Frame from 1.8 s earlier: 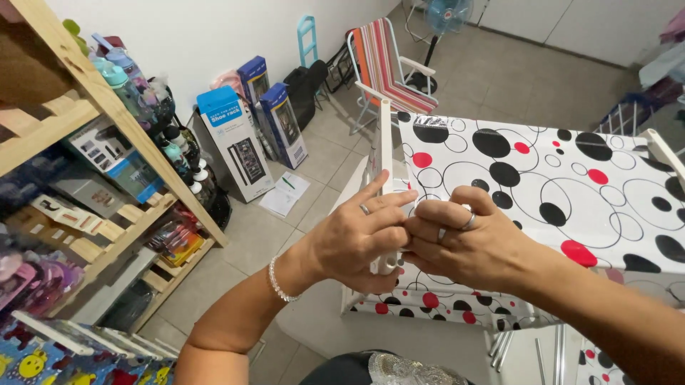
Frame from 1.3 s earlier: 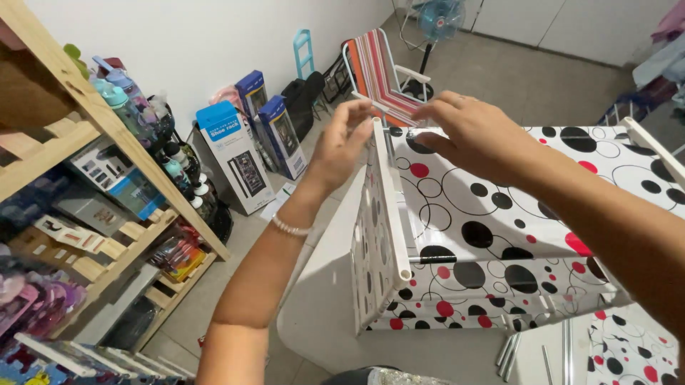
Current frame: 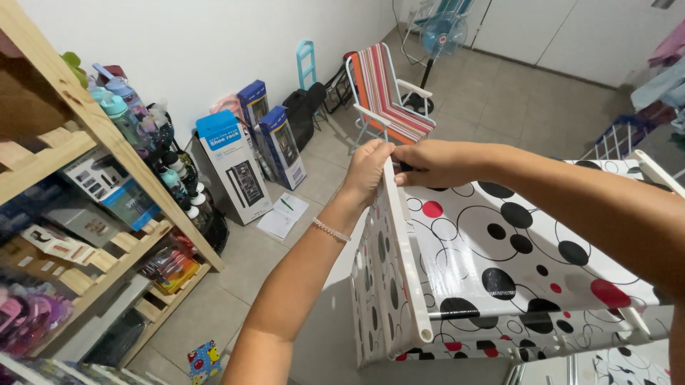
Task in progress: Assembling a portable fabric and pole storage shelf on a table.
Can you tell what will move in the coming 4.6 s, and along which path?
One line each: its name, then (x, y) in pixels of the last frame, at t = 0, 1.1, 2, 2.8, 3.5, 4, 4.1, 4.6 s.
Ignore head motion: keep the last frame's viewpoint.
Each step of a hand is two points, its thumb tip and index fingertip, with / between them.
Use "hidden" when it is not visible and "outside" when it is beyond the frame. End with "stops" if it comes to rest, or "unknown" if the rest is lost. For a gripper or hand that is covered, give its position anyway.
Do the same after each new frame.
polka-dot fabric shelf unit: (492, 310) (476, 310) (523, 298) (497, 284) (485, 364) (491, 368) (489, 370) (476, 345)
polka-dot fabric panel with rods: (530, 244) (551, 244) (559, 246) (552, 238) (560, 278) (601, 300) (598, 302) (580, 277)
white plastic side bracket: (405, 241) (435, 281) (445, 276) (376, 244) (474, 319) (509, 343) (514, 353) (472, 306)
white plastic side bracket: (664, 180) (672, 186) outside outside outside outside outside outside
left hand: (393, 147)/(390, 157) (384, 187)/(395, 191) outside outside (413, 265)/(401, 212) (412, 235)/(415, 257) (412, 243)/(415, 264) (393, 208)/(402, 244)
right hand: (397, 183)/(409, 175) outside/(592, 364) outside/(466, 384) outside (561, 328)/(577, 300) (399, 243)/(410, 221) (401, 244)/(401, 233) (389, 212)/(406, 197)

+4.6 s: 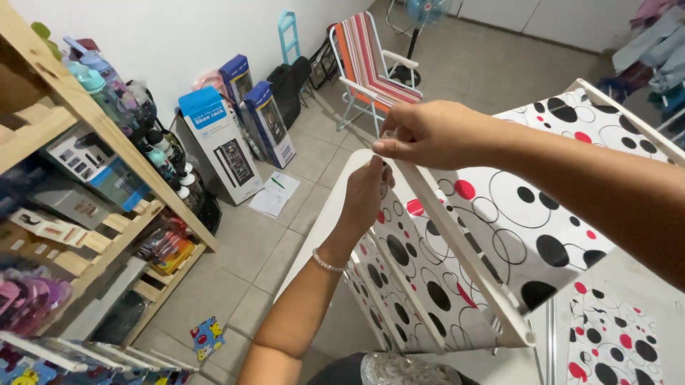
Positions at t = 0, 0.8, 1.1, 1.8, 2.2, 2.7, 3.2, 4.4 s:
polka-dot fabric shelf unit: (455, 267) (459, 242) (481, 272) (476, 292) (464, 261) (475, 233) (490, 324) (373, 309)
polka-dot fabric panel with rods: (541, 192) (458, 150) (473, 165) (476, 202) (470, 196) (483, 192) (487, 246) (571, 107)
white plastic side bracket: (452, 237) (360, 166) (377, 164) (383, 169) (387, 165) (411, 128) (410, 124) hidden
white plastic side bracket: (637, 123) (589, 129) (590, 175) (578, 224) (589, 221) (596, 252) (579, 279) (596, 269)
left hand: (377, 152)/(388, 188) (265, 112)/(269, 121) (644, 337)/(597, 314) outside/(622, 348) outside outside outside/(628, 176) outside/(671, 167)
right hand: (373, 150)/(389, 140) (628, 205)/(619, 201) (631, 261)/(627, 268) (622, 339)/(626, 312) (614, 312)/(627, 306) (641, 292)/(609, 278) (661, 223)/(606, 213) (600, 175)/(569, 183)

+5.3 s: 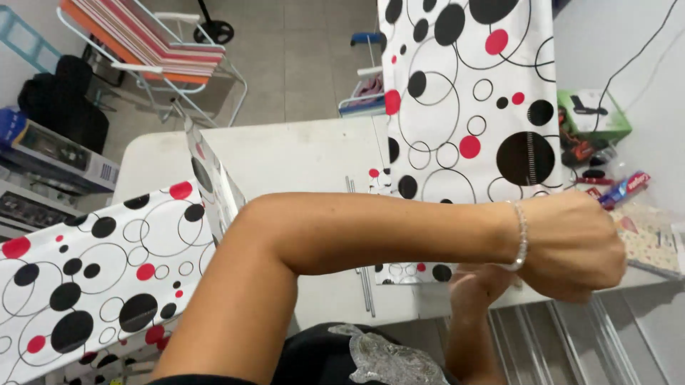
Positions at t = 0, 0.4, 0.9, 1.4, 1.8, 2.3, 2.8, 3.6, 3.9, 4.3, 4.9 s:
polka-dot fabric panel with rods: (471, 107) (456, 166) (483, 244) (487, 261) (458, 282) (407, 331) (415, 305) (432, 282) (430, 273) (434, 276) (427, 276)
white plastic side bracket: hidden hidden (359, 183) (377, 236) (400, 291) (384, 344) (368, 310) (290, 279) stops
white plastic side bracket: (514, 273) (596, 319) (616, 311) (574, 274) (542, 263) (513, 297) (527, 281) (548, 277) (544, 268) stops
left hand: (583, 268)/(570, 261) (595, 370)/(589, 302) (350, 201)/(315, 176) (371, 220)/(375, 229) (447, 277)/(425, 253) (502, 303)/(500, 304) (515, 305)/(495, 280) (292, 261)/(307, 272) (291, 253)/(306, 257) (291, 255)/(307, 264) (289, 258)/(305, 267)
right hand: (561, 259)/(555, 221) (579, 312)/(599, 308) (627, 309)/(621, 288) (626, 245)/(617, 229) (548, 251)/(552, 241) (530, 288)/(515, 285) (541, 271)/(527, 274) (601, 223)/(562, 228) (582, 228)/(559, 219) (592, 229)/(558, 219) (546, 246)/(549, 223)

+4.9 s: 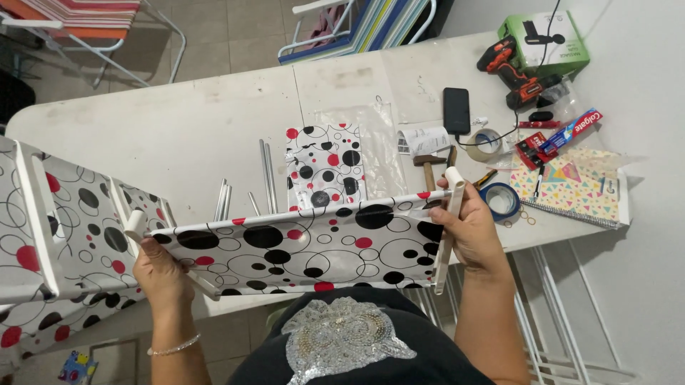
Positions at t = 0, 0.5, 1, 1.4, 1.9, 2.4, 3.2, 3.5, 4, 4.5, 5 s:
polka-dot fabric panel with rods: (305, 249) (305, 244) (304, 244) (303, 245) (302, 249) (316, 238) (414, 242) (399, 230) (383, 231) (394, 256) (380, 283)
white plastic side bracket: (171, 259) (171, 268) (170, 270) (166, 265) (166, 263) (186, 264) (239, 268) (216, 283) (166, 316) (158, 355) outside
white plastic side bracket: (448, 230) (445, 220) (445, 219) (446, 220) (451, 225) (453, 190) (473, 246) (430, 217) (399, 215) (453, 233) (488, 247)
left hand: (141, 241)/(170, 248) (137, 248)/(169, 253) (138, 247)/(170, 252) (133, 248)/(165, 254) (134, 246)/(166, 247) (153, 240)/(187, 251) (289, 231)/(300, 229) (300, 240)/(301, 227) (309, 237)/(288, 246) (307, 278)/(277, 293) (201, 349)/(203, 356)
right hand: (430, 209)/(440, 182) (425, 222)/(447, 170) (423, 211)/(442, 170) (425, 218)/(443, 170) (424, 236)/(438, 169) (432, 183)/(479, 155) (296, 230)/(308, 217) (308, 233)/(325, 218) (298, 234)/(303, 226) (305, 283)/(340, 272) (381, 277)/(416, 252)

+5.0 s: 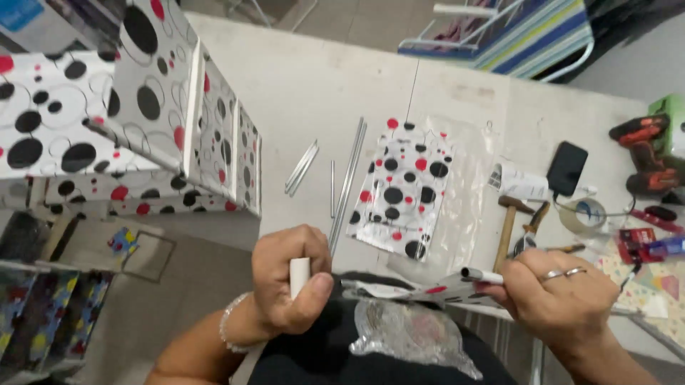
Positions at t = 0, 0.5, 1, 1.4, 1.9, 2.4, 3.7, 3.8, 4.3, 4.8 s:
polka-dot fabric panel with rods: (471, 291) (547, 246) (543, 224) (539, 204) (497, 156) (405, 118) (320, 227) (320, 226) (394, 247) (386, 251)
white plastic side bracket: (300, 276) (306, 183) (291, 138) (305, 151) stops
white plastic side bracket: (621, 310) (536, 299) (492, 283) (458, 270) (423, 254) (461, 253) (486, 290) (485, 288) (488, 235) (490, 222)
left hand: (321, 268)/(312, 275) (262, 141)/(273, 153) (261, 168)/(267, 166) (291, 164)/(288, 176) (388, 164)/(400, 164) (364, 149)/(366, 146) (449, 278)/(447, 273) (449, 279)/(447, 274) (464, 234)/(463, 225) (474, 219)/(464, 221)
right hand: (482, 286)/(519, 280) (634, 241)/(637, 266) unknown

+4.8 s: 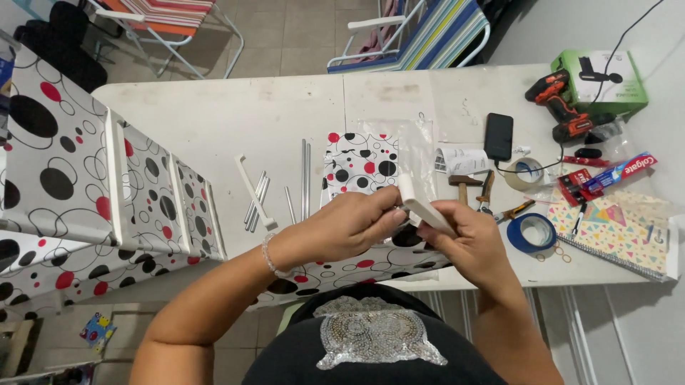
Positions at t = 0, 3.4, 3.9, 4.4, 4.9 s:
polka-dot fabric panel with rods: (337, 267) hidden (416, 196) (404, 210) (397, 210)
white plastic side bracket: (426, 211) (308, 331) (234, 225) (275, 220) (285, 248)
left hand: (401, 214)/(398, 218) (298, 371)/(301, 325) (254, 196)/(259, 210) (279, 163)/(294, 176) (265, 194)/(283, 203)
right hand: (420, 235)/(423, 213) (471, 150)/(485, 151) (411, 170)/(436, 174) (358, 166)/(373, 168) (322, 258)/(322, 242)

